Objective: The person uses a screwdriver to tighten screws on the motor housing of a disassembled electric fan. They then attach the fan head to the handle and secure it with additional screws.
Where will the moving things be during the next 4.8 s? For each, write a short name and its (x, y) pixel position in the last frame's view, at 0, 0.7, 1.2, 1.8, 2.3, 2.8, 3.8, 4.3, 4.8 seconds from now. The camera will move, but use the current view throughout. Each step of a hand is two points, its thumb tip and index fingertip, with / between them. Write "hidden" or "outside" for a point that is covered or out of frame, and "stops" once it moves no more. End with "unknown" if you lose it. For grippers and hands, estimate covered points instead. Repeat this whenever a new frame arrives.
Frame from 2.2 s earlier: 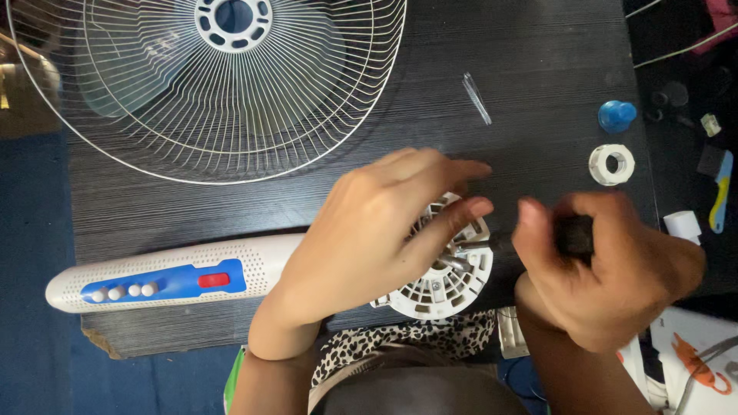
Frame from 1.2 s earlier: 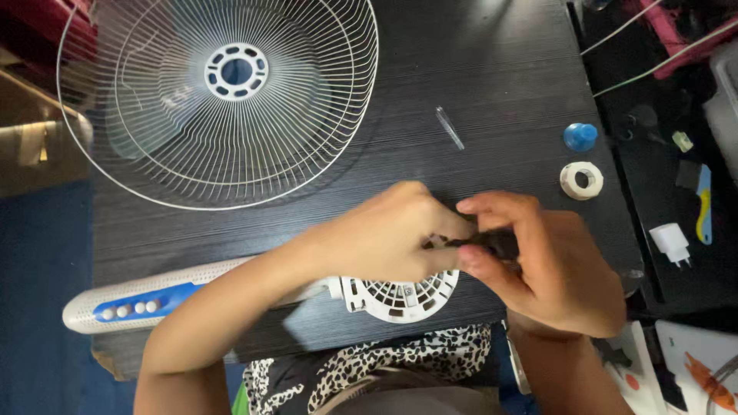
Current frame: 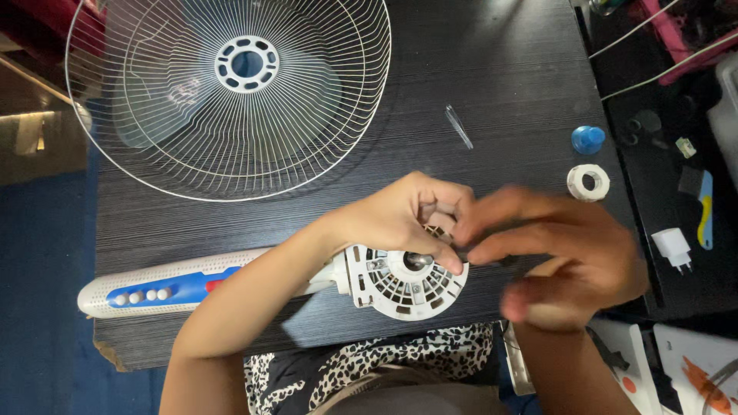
black-handled screwdriver: (467, 244) (481, 237) (465, 242) (474, 232) (473, 227) (464, 216) (388, 163) (438, 216) (439, 215)
left hand: (454, 268)/(470, 243) (464, 255)/(492, 235) (457, 266)/(472, 246) (457, 252)/(481, 220) (472, 260)/(453, 227) (468, 253)/(472, 231) (434, 156)/(386, 158) (453, 204)/(417, 201) (441, 214)/(422, 197)
right hand: (490, 317)/(472, 252) (513, 230)/(500, 216) (489, 276)/(486, 234) (478, 256)/(473, 200) (492, 228)/(492, 209) (484, 233)/(501, 184) (445, 256)/(454, 244) (437, 263)/(453, 256) (438, 259)/(456, 257)

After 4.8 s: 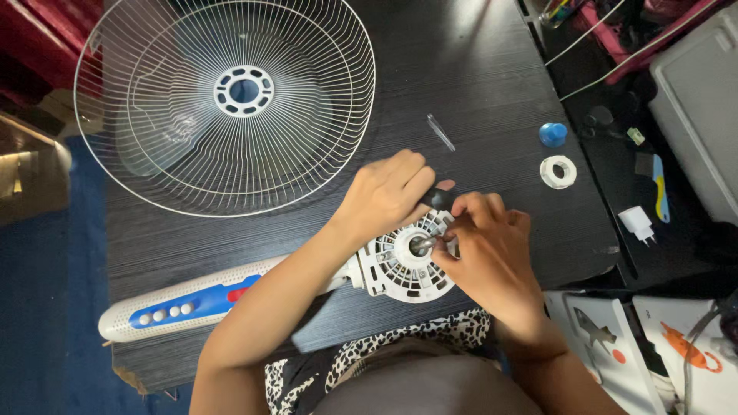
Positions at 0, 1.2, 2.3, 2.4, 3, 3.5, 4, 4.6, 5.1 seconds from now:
black-handled screwdriver: (436, 199) (434, 194) (417, 174) (418, 173) (411, 167) (404, 162) (399, 157) (396, 154) (384, 156)
left hand: (436, 200)/(420, 185) (449, 179)/(417, 183) (433, 155)/(400, 165) (432, 153)/(399, 165) (429, 153)/(395, 161) (420, 148)/(388, 159) (417, 144)/(383, 157) (415, 141)/(380, 154) (404, 140)/(374, 154)
right hand: (437, 245)/(453, 241) (568, 168)/(576, 170) (418, 228)/(423, 213) (416, 228)/(425, 213) (414, 220)/(429, 210) (418, 228)/(421, 219) (415, 227)/(416, 217) (422, 231)/(424, 222) (489, 181)/(488, 172)

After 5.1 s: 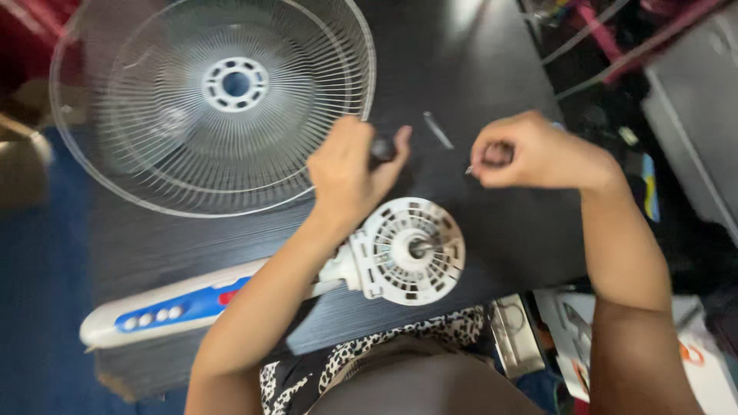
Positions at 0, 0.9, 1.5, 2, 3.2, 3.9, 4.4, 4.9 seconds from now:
black-handled screwdriver: (382, 150) (306, 243) (347, 240) (385, 288) (478, 297) (469, 286) (456, 293) (459, 294)
left hand: (402, 133)/(371, 148) (340, 223)/(327, 223) (387, 232)/(367, 236) (422, 269)/(405, 275) (455, 307)/(470, 294) (448, 302)/(464, 277) (449, 310)/(446, 271) (448, 310)/(454, 263)
right hand: (487, 177)/(487, 168) (556, 163)/(560, 160) (512, 172)/(514, 165) (496, 214)/(497, 207) (463, 307)/(504, 284) (455, 304)/(480, 276) (467, 315)/(466, 290) (492, 344)/(479, 303)

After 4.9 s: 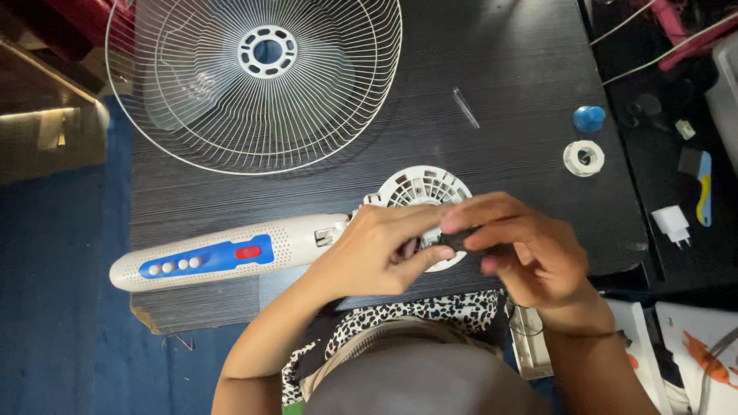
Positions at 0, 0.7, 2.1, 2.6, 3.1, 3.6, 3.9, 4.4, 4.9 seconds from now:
black-handled screwdriver: (457, 239) (453, 238) (394, 214) (343, 207) (363, 191) (357, 184) (357, 182) (362, 186) (377, 188)
left hand: (447, 259)/(457, 215) (452, 259)/(452, 226) (429, 234)/(412, 202) (385, 221)/(361, 198) (397, 204)/(381, 186) (390, 202)/(376, 181) (388, 201)/(375, 181) (390, 206)/(380, 183) (399, 213)/(390, 191)
right hand: (480, 280)/(472, 242) (465, 276)/(467, 252) (440, 248)/(451, 241) (430, 242)/(443, 243) (421, 242)/(432, 243) (578, 153)/(586, 153) (585, 152)/(592, 152) (566, 145)/(570, 145) (546, 148)/(549, 146)

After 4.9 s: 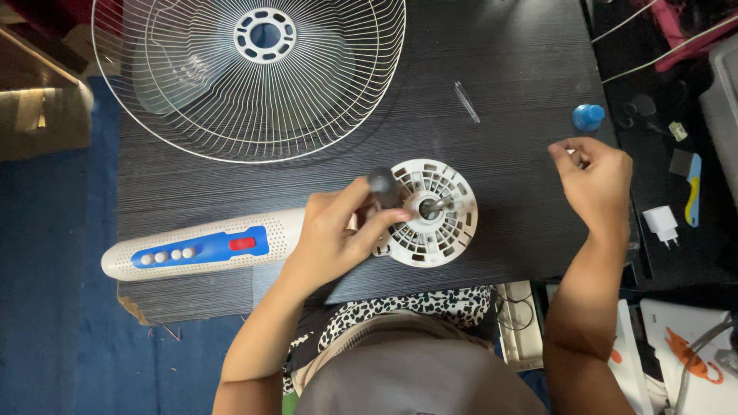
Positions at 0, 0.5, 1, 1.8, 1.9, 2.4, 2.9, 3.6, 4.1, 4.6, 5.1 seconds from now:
black-handled screwdriver: (385, 190) (418, 208) (424, 209) (421, 220) (419, 223) (405, 229) (409, 230) (427, 222) (435, 212) (432, 215) (433, 220)
left hand: (407, 217)/(398, 194) (419, 230)/(419, 199) (423, 230)/(422, 198) (417, 235)/(410, 206) (419, 236)/(409, 207) (416, 242)/(420, 218) (412, 246)/(416, 217) (418, 235)/(428, 213) (421, 231)/(430, 203) (428, 239)/(407, 209) (374, 232)/(378, 249)
right hand: (554, 150)/(556, 148) (528, 162)/(531, 157) (488, 214)/(490, 183) (426, 257)/(410, 217) (414, 244)/(409, 214) (436, 232)/(425, 227) (425, 259)/(423, 236) (423, 267)/(434, 238) (429, 238)/(442, 194) (449, 220)/(439, 210) (433, 251)/(436, 227)

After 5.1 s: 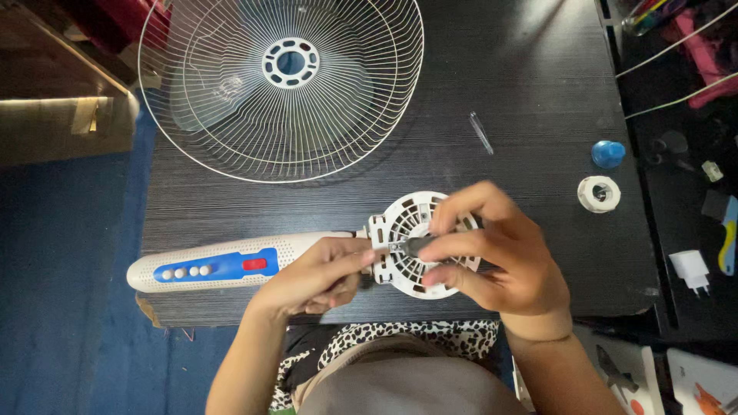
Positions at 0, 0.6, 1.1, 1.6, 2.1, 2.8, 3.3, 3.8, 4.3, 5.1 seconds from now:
black-handled screwdriver: (422, 247) (425, 239) (471, 238) (461, 213) (457, 215) (664, 150) (661, 165) (443, 288) (490, 216) (407, 282)
white fan body with motor housing and blue button panel: (300, 249) (296, 247) (285, 248) (286, 245) (286, 244) (296, 240) (291, 242) (307, 252) (325, 234) (330, 231)
small metal screw: hidden hidden (378, 252) hidden hidden (605, 180) hidden hidden hidden hidden
left hand: (375, 253)/(380, 270) (362, 238)/(389, 252) (359, 239)/(344, 273) (354, 242)/(337, 273) (354, 243)/(364, 264) (370, 260)/(390, 246) (364, 279)/(379, 238) (318, 287)/(304, 225) (325, 262)/(312, 213) (328, 263)/(314, 219)
right hand: (420, 277)/(423, 254) (444, 247)/(436, 242) (392, 252)/(402, 247) (391, 252)/(405, 248) (388, 245)/(403, 242) (598, 193)/(618, 179) (613, 177)/(622, 176) (392, 299)/(400, 267) (425, 223)/(454, 191) (402, 286)/(433, 291)

